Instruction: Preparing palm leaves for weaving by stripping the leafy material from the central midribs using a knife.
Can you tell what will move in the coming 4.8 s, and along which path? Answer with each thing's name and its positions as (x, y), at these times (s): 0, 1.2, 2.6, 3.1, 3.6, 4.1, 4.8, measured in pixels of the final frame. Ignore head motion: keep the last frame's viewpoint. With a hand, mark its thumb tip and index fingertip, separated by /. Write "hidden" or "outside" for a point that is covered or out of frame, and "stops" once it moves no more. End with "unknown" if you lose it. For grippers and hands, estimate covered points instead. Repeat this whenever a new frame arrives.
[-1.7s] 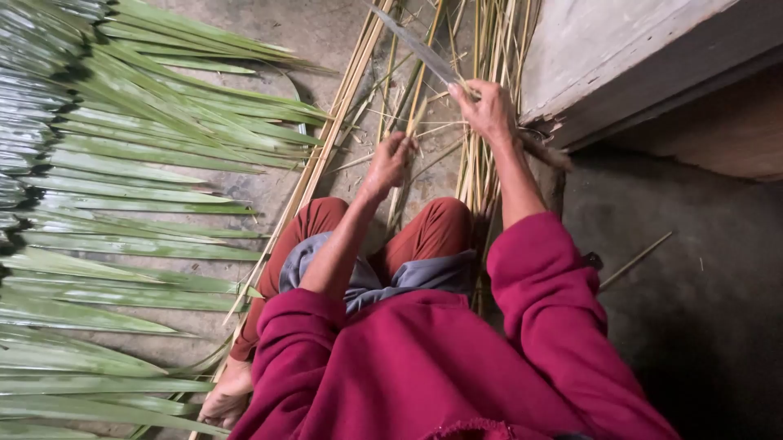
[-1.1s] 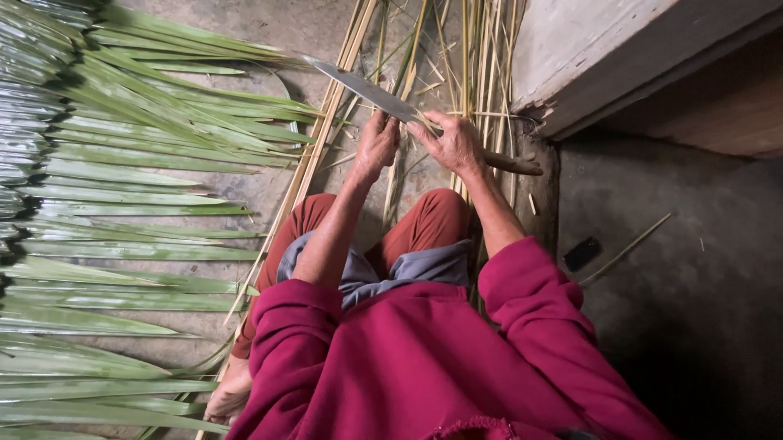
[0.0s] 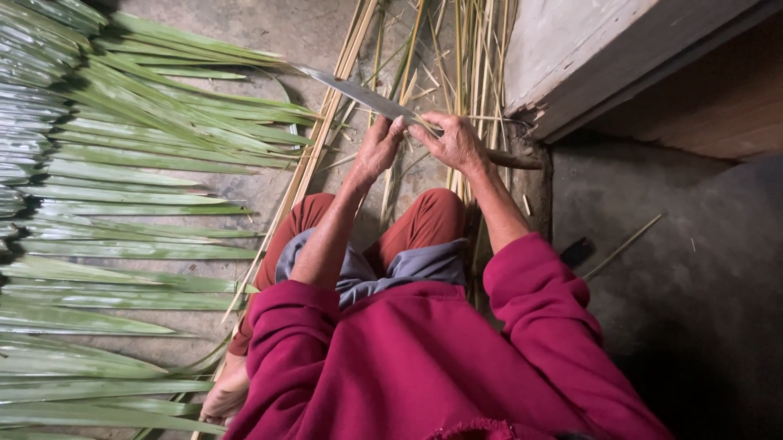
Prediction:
left hand: (401, 120)/(403, 123) (404, 122)/(403, 141) (389, 114)/(396, 130) (381, 116)/(390, 130) (381, 114)/(390, 132) (380, 110)/(388, 126) (379, 111)/(389, 113)
right hand: (409, 127)/(417, 119) (413, 131)/(420, 123) (399, 120)/(411, 113) (391, 118)/(403, 117) (395, 117)/(405, 112) (394, 111)/(404, 107) (411, 103)/(419, 100)

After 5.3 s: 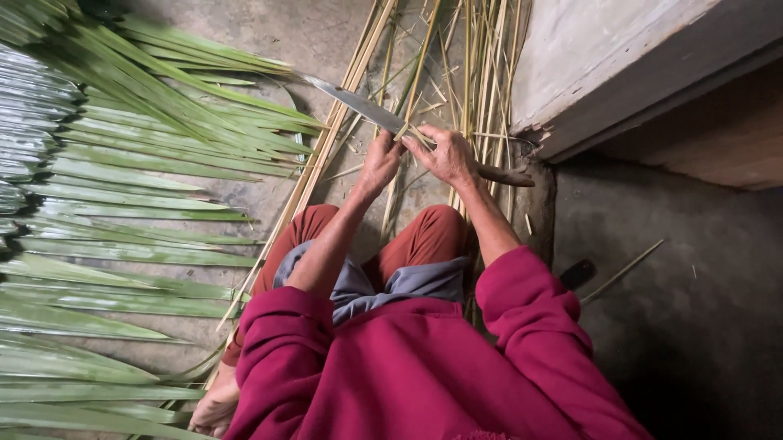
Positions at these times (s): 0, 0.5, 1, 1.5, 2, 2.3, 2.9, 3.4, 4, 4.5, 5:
left hand: (403, 141)/(407, 130) (406, 138)/(410, 143) (395, 133)/(406, 135) (412, 132)/(417, 138) (412, 142)/(417, 141) (409, 135)/(416, 146) (411, 135)/(417, 152) (414, 130)/(415, 137) (410, 109)/(417, 109) (412, 117)/(414, 117) (417, 125)/(422, 138)
right hand: (407, 140)/(415, 137) (406, 135)/(418, 128) (425, 118)/(433, 120) (412, 140)/(419, 139) (415, 137)/(424, 140) (418, 141)/(425, 140) (418, 141)/(427, 131) (425, 112)/(427, 120) (422, 120)/(439, 139) (420, 130)/(440, 144) (425, 135)/(439, 144)

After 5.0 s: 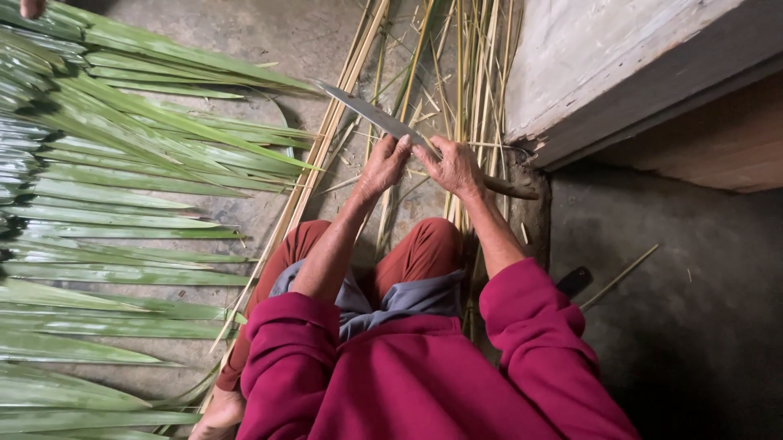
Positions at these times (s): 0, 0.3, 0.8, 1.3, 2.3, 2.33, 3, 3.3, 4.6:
left hand: (408, 139)/(413, 151) (406, 140)/(412, 154) (407, 144)/(413, 142) (411, 138)/(414, 144) (404, 140)/(409, 156) (404, 140)/(409, 156) (404, 138)/(406, 158) (400, 137)/(398, 162) (385, 145)/(391, 147)
right hand: (416, 148)/(430, 156) (416, 150)/(431, 153) (418, 149)/(434, 152) (415, 145)/(431, 152) (412, 147)/(431, 154) (412, 146)/(430, 153) (416, 143)/(435, 149) (410, 141)/(429, 149) (437, 121)/(423, 142)

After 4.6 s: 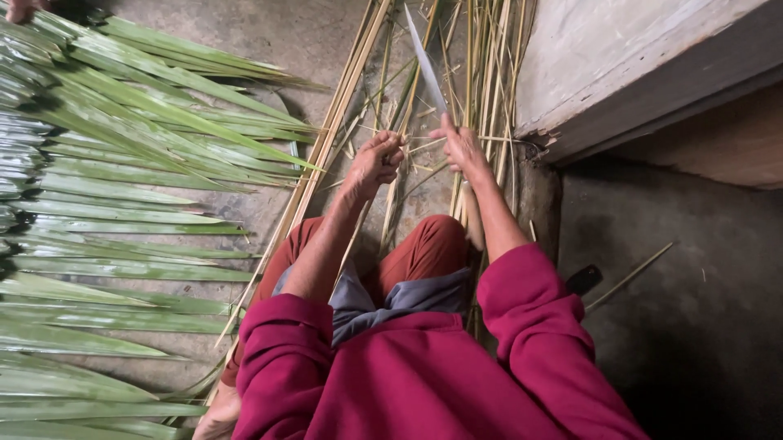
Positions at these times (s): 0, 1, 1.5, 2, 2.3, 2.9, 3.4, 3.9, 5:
left hand: (395, 137)/(401, 139) (408, 142)/(417, 133) (405, 141)/(407, 138) (398, 144)/(405, 129) (397, 144)/(400, 121) (394, 140)/(399, 127) stops
right hand: (448, 112)/(433, 134) (415, 147)/(419, 140) (413, 139)/(420, 133) (408, 135)/(416, 128) (404, 129)/(413, 124) (412, 140)/(419, 133) (412, 131)/(418, 128) (430, 120)/(437, 122) (427, 138)/(432, 151)

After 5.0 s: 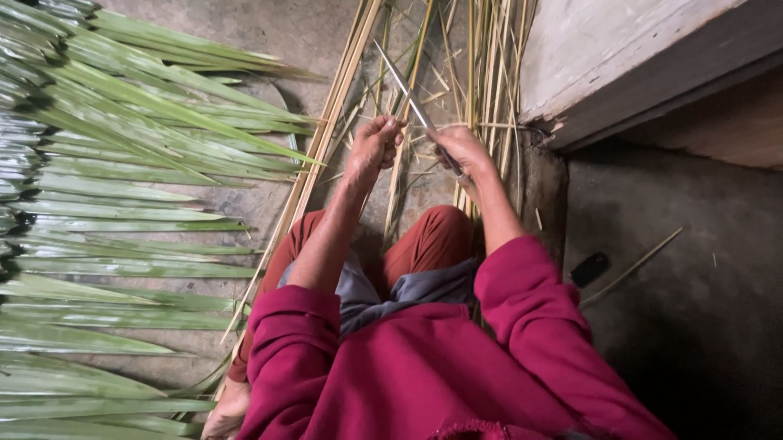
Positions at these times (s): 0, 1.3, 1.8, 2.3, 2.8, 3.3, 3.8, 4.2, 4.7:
left hand: (391, 119)/(401, 123) (413, 138)/(418, 131) (415, 136)/(420, 143) (414, 133)/(419, 146) (417, 129)/(417, 143) (416, 127)/(416, 138) (417, 126)/(411, 143) (414, 142)/(409, 151) (402, 131)/(400, 125)
right hand: (426, 129)/(432, 142) (419, 139)/(424, 141) (422, 138)/(430, 138) (424, 138)/(432, 137) (426, 135)/(439, 131) (424, 132)/(436, 130) (425, 129)/(440, 124) (449, 109)/(459, 114) (434, 126)/(436, 132)

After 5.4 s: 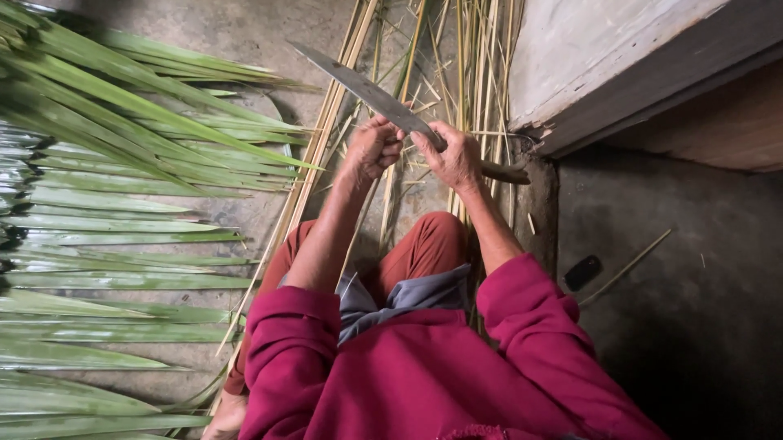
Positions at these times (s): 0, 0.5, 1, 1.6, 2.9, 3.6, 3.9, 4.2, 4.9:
right hand: (414, 135)/(423, 135) (412, 137)/(420, 137) (409, 137)/(418, 137) (408, 136)/(418, 135) (402, 142)/(412, 140) (406, 143)/(414, 140) (407, 141)/(414, 140) (408, 135)/(416, 135) (411, 124)/(423, 117)

